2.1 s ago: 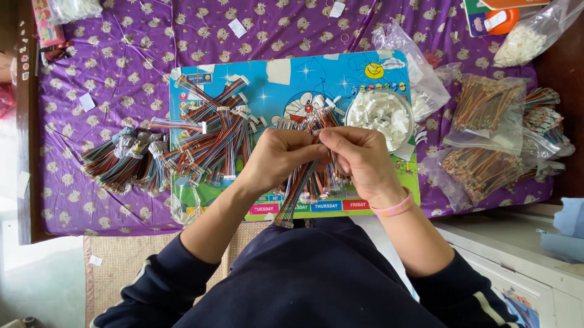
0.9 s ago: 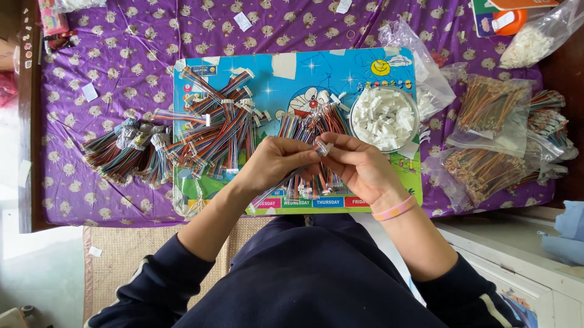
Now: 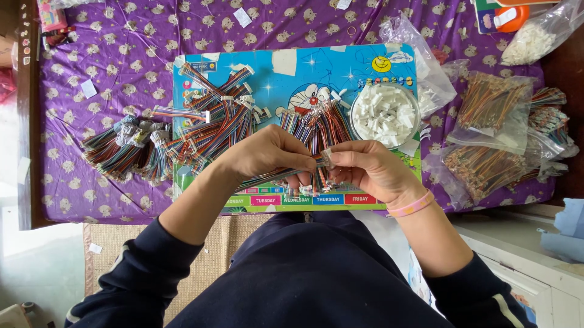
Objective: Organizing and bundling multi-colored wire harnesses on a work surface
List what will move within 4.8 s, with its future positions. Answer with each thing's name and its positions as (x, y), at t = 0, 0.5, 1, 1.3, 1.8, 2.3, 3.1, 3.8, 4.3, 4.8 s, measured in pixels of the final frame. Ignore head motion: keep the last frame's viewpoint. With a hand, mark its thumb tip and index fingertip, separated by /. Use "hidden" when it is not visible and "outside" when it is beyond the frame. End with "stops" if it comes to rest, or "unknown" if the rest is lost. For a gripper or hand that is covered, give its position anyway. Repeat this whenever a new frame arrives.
multi-colored wire harness: (276, 174) (278, 176) (279, 175) (278, 175) (280, 178) (276, 175) (275, 168) (274, 160) (276, 162) (283, 145)
left hand: (314, 168)/(318, 168) (317, 169)/(320, 170) (319, 170)/(320, 172) (319, 169)/(320, 172) (319, 172)/(319, 176) (320, 174)/(319, 183) (319, 160)/(318, 174) (317, 154)/(309, 164) (318, 155)/(308, 167) (318, 155)/(310, 153)
right hand: (334, 157)/(325, 150) (338, 160)/(328, 152) (338, 160)/(329, 154) (336, 161)/(328, 156) (332, 167)/(328, 162) (324, 169)/(323, 165) (326, 161)/(324, 159) (326, 154)/(324, 151) (327, 157)/(327, 154) (337, 147)/(334, 145)

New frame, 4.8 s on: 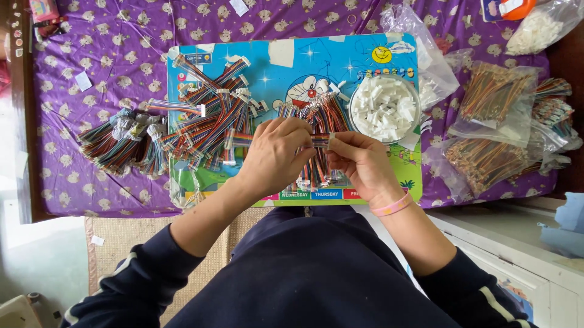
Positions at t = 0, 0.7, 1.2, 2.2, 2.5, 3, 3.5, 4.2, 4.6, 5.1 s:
multi-colored wire harness: (278, 140) (276, 138) (276, 139) (202, 122) stops
multi-colored wire harness: hidden hidden hidden hidden (282, 121) (281, 105) (291, 95) (293, 95) (283, 113) (288, 127)
handful of white plastic connectors: hidden hidden hidden (375, 108) (387, 100) (377, 103) (331, 144) hidden hidden hidden
left hand: (314, 152)/(306, 150) (314, 149)/(309, 152) (315, 150)/(311, 154) (281, 163)/(274, 158) (270, 134)/(265, 131) (261, 108)/(261, 99) (299, 143)/(301, 119) (308, 127)/(310, 143) (282, 93)/(291, 94) (282, 88)/(291, 87)
right hand: (334, 143)/(331, 140) (331, 143)/(329, 139) (330, 145)/(328, 142) (368, 110)/(377, 107) (390, 86)/(381, 97) (383, 83)/(374, 83) (328, 125)/(308, 122) (305, 148)/(306, 156) (303, 159)/(307, 168) (301, 176)/(300, 179)

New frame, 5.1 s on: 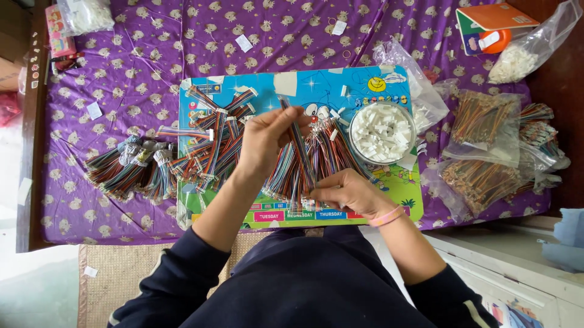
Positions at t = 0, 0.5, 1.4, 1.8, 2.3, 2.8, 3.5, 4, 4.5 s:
multi-colored wire harness: (298, 146) (304, 183) (299, 196) (296, 198) stops
left hand: (294, 111)/(301, 110) (323, 165)/(323, 166) (325, 174)/(326, 175) (324, 175)/(323, 176) (321, 175)/(322, 176) (322, 175)/(323, 176) (319, 176)/(320, 177) (321, 179)/(320, 181) (316, 170)/(317, 173)
right hand: (310, 192)/(309, 196) (324, 149)/(321, 152) (316, 162)/(316, 158) (318, 157)/(317, 161) (324, 146)/(323, 165) (325, 145)/(323, 163) (322, 149)/(321, 162) (325, 154)/(324, 162) (323, 152)/(317, 147)

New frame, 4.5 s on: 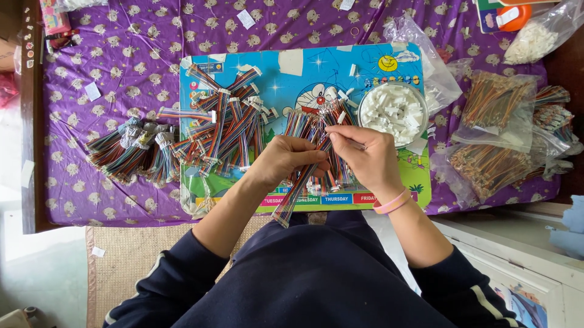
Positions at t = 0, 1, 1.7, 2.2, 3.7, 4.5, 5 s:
right hand: (333, 135)/(326, 130) (328, 129)/(323, 137) (316, 132)/(314, 135) (330, 136)/(325, 144) (335, 141)/(326, 143) (333, 147)/(322, 144) (328, 138)/(324, 146)

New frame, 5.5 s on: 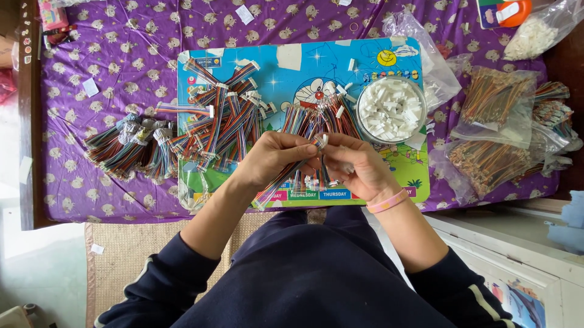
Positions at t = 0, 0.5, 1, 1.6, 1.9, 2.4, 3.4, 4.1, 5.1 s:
multi-colored wire harness: (286, 175) (286, 177) (275, 169) (274, 165) (273, 166) (272, 168) (273, 162) (273, 158) (274, 149)
handful of white plastic connectors: (348, 167) (347, 155) (353, 151) (354, 147) (353, 149) (352, 150) (348, 145) (346, 150) (347, 145)
left hand: (316, 148)/(318, 152) (321, 160)/(325, 161) (315, 163)/(319, 164) (316, 161)/(318, 162) (314, 164)/(315, 166) (313, 164)/(315, 167) (319, 155)/(319, 158) (319, 156)/(318, 162) (316, 143)/(317, 157)

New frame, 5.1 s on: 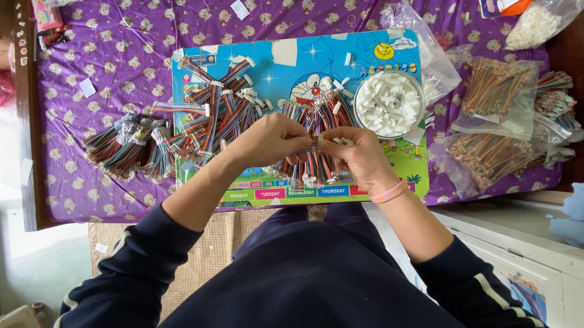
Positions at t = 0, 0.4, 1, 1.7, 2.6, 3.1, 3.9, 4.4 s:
multi-colored wire harness: (269, 147) (267, 148) (268, 149) (273, 152) (274, 146) (281, 133) (226, 125) (226, 125)
left hand: (310, 140)/(312, 155) (308, 145)/(309, 158) (308, 138)/(310, 149) (312, 136)/(310, 147) (315, 132)/(313, 136) (313, 139)/(305, 142) (273, 115)/(270, 115) (284, 166)/(275, 165)
right hand: (321, 145)/(319, 139) (316, 150)/(317, 145) (318, 149)/(315, 143) (324, 146)/(320, 140) (326, 137)/(323, 132) (329, 135)/(324, 131) (338, 113)/(327, 122) (336, 124)/(328, 124)

